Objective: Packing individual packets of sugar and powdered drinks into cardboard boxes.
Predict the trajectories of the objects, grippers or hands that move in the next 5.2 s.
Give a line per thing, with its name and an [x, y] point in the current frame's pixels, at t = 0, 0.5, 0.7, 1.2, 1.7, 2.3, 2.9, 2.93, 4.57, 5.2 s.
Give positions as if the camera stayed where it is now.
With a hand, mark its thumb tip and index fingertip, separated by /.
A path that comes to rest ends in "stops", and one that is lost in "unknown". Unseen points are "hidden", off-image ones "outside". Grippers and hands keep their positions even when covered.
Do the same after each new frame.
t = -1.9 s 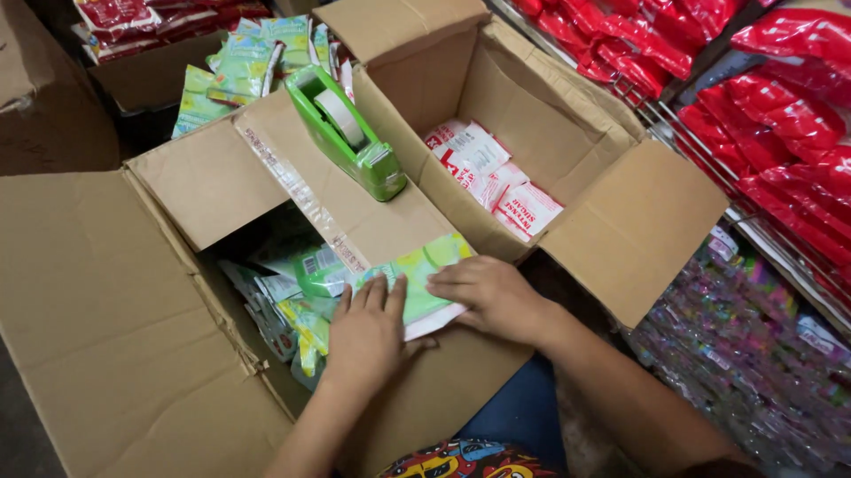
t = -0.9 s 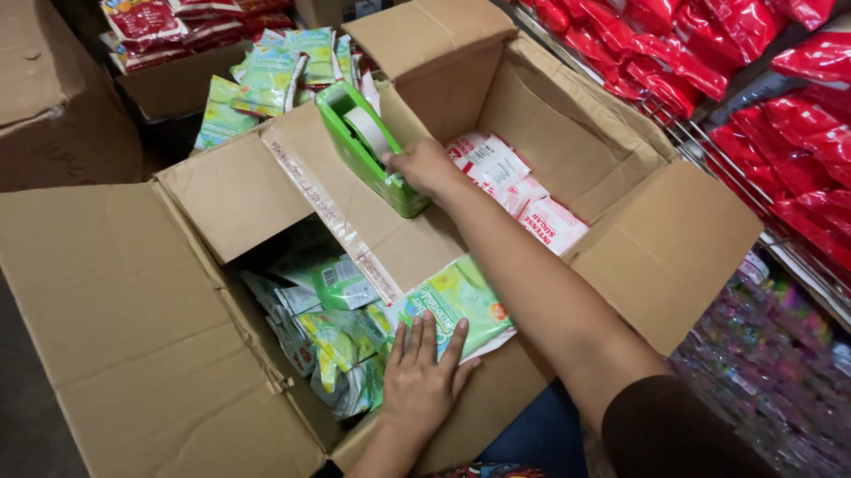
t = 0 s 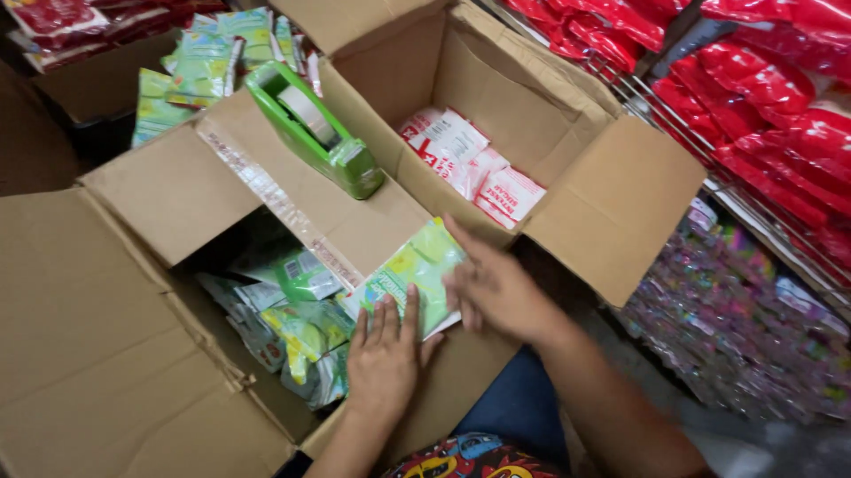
green drink packet and sugar packet bundle: [412, 281] [427, 277] [426, 276] [426, 277] outside [211, 7] stops
green powdered drink packet: hidden hidden hidden hidden hidden [320, 320] [268, 328] [282, 328] [437, 302] [416, 336]
red and white sugar packet: hidden hidden hidden hidden hidden hidden hidden hidden [435, 56] [437, 287]
left hand: [439, 333]/[411, 285] [441, 331]/[433, 290] [440, 327]/[434, 288] [403, 333]/[415, 283] [175, 4]/outside [325, 302]/[298, 293] [275, 338]/[255, 305] [271, 340]/[256, 310] [410, 330]/[407, 310] [420, 315]/[407, 269]
right hand: [450, 275]/[447, 220] [452, 326]/[463, 265] [459, 333]/[469, 270] [451, 311]/[483, 256] [445, 288]/[455, 254] [444, 274]/[447, 256] [411, 299]/[406, 269] [403, 306]/[394, 270] [463, 91]/[475, 76] [448, 316]/[482, 241]

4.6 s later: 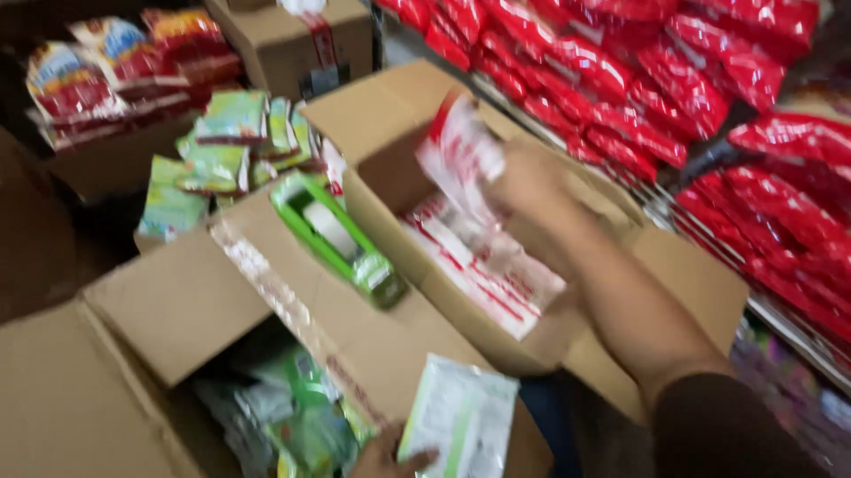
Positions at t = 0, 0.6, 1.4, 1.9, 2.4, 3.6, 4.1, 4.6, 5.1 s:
green powdered drink packet: [459, 418] [440, 473] outside outside outside [467, 440] [396, 365] [439, 437] [451, 426]
red and white sugar packet: [461, 157] [471, 430] outside outside outside outside [439, 433] outside outside
left hand: [430, 456]/[425, 425] [453, 470]/[434, 401] outside outside/[414, 466] outside/[415, 463] outside/[452, 458] outside/[350, 422] outside/[407, 422] outside/[464, 445]
right hand: [490, 192]/[502, 177] [485, 469]/[521, 372] [440, 318]/[452, 328] [360, 219]/[362, 235] [402, 268]/[405, 269] [472, 466]/[478, 384] outside/[472, 409] outside/[457, 443] [511, 474]/[494, 452]

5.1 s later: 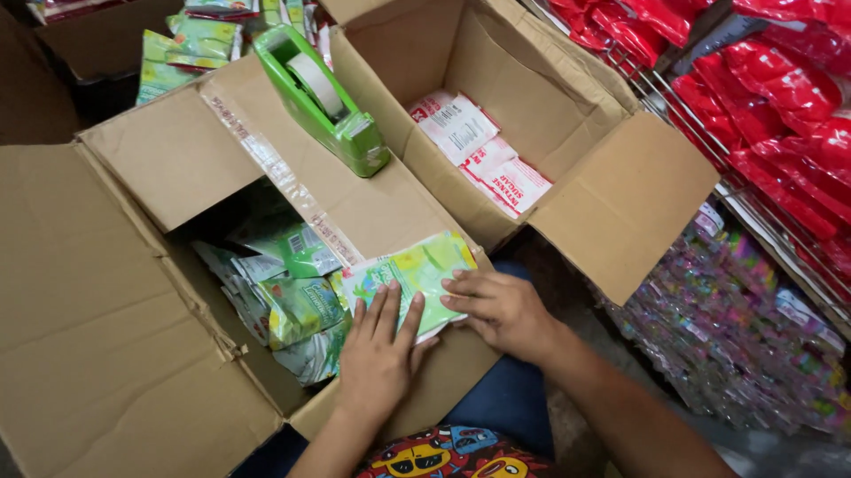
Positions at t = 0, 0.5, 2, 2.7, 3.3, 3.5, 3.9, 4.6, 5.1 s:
green powdered drink packet: [410, 281] [417, 281] [415, 279] [412, 280] [429, 284] [367, 197] hidden hidden hidden
red and white sugar packet: [436, 327] [454, 315] [428, 326] [439, 316] [437, 302] [356, 270] outside [271, 26] hidden
left hand: [433, 341]/[419, 295] [428, 335]/[418, 295] [426, 334]/[388, 288] [424, 330]/[425, 291] [403, 334]/[407, 288] [319, 304]/[328, 269] [44, 12]/outside [300, 298]/[293, 293] [288, 314]/[278, 301]
right hand: [459, 322]/[444, 301] [376, 120]/[379, 118] [442, 319]/[459, 252] [445, 331]/[460, 266] [438, 304]/[467, 257] [456, 270]/[488, 224] [443, 281]/[446, 263] [432, 283]/[433, 271] [426, 284]/[426, 276]

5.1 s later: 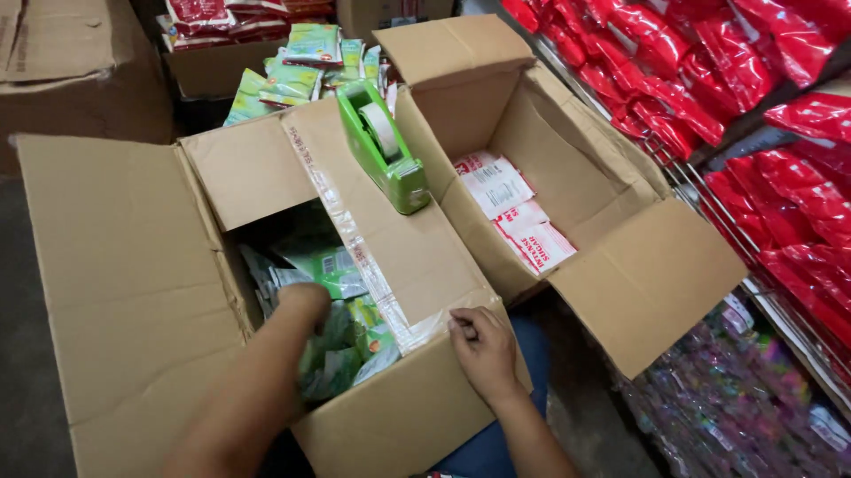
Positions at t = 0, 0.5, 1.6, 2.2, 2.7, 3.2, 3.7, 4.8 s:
green powdered drink packet: [330, 348] [361, 340] hidden hidden [417, 314] [379, 320] [394, 352] [480, 321]
red and white sugar packet: [497, 186] [497, 186] hidden [507, 187] [531, 134] [435, 292] [409, 283] [440, 287]
left hand: [320, 328]/[313, 314] [362, 408]/[379, 393] unknown
right hand: [454, 323]/[455, 315] [408, 307]/[407, 287] [501, 169]/[504, 169] [487, 205]/[489, 174] [566, 134]/[561, 117] [475, 275]/[474, 256] [454, 295]/[444, 272] [442, 196]/[442, 186]

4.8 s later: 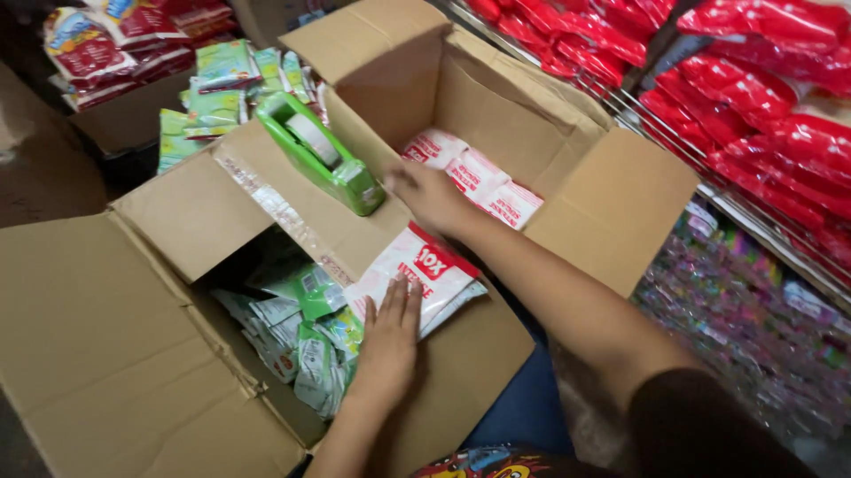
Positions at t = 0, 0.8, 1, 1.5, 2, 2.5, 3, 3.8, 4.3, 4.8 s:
green powdered drink packet: [459, 303] [452, 312] [451, 313] [456, 304] [442, 309] [425, 314] [406, 320] [413, 306] [406, 304] [410, 310]
red and white sugar packet: [412, 279] [408, 284] [409, 286] [410, 280] [410, 279] [411, 280] [447, 246] [464, 343] [450, 335] [480, 319]
left hand: [404, 330]/[413, 282] [410, 330]/[416, 284] [411, 331]/[417, 285] [408, 329]/[413, 283] [413, 326]/[427, 282] [410, 340]/[432, 286] [376, 337]/[408, 282] [458, 372]/[435, 300] [442, 349]/[433, 308] [439, 351]/[434, 308]
right hand: [390, 189]/[387, 178] [361, 175]/[363, 184] [368, 184]/[375, 187] [428, 213]/[417, 186] [441, 311]/[448, 251] [448, 327]/[460, 261] [445, 286]/[452, 254] [471, 355]/[437, 299] [465, 335]/[454, 311] [350, 146]/[360, 150]

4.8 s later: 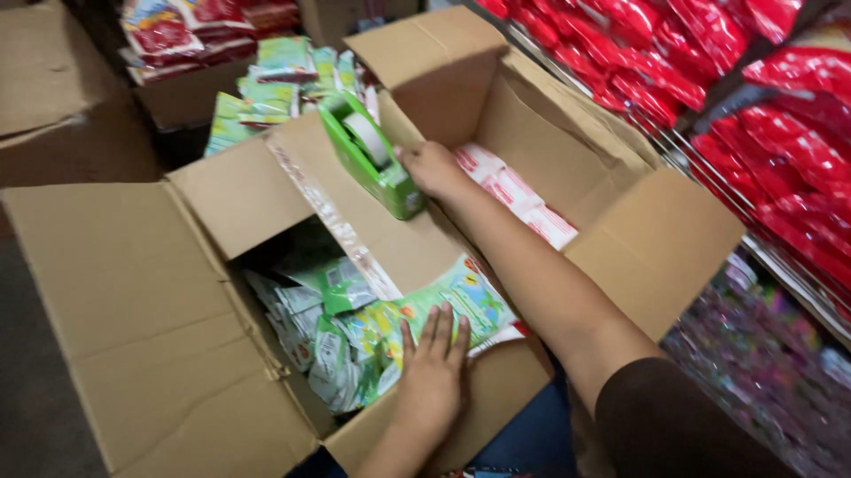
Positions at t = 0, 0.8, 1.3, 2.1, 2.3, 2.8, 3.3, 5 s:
green powdered drink packet: [436, 316] [426, 317] [430, 306] [429, 304] [429, 305] [428, 309] [413, 301] [353, 105]
red and white sugar packet: [505, 333] [490, 339] [471, 344] [492, 332] [509, 320] [489, 336] [461, 326] hidden
left hand: [460, 360]/[460, 317] [461, 360]/[462, 317] [463, 352]/[447, 305] [459, 352]/[469, 312] [461, 351]/[468, 311] [447, 358]/[462, 316] [389, 307]/[367, 297] unknown
right hand: [395, 150]/[403, 155] [418, 192]/[421, 196] [484, 332]/[496, 277] [483, 350]/[494, 288] [482, 352]/[492, 293] [477, 349]/[505, 293] [479, 317]/[485, 282] [492, 182]/[493, 176]

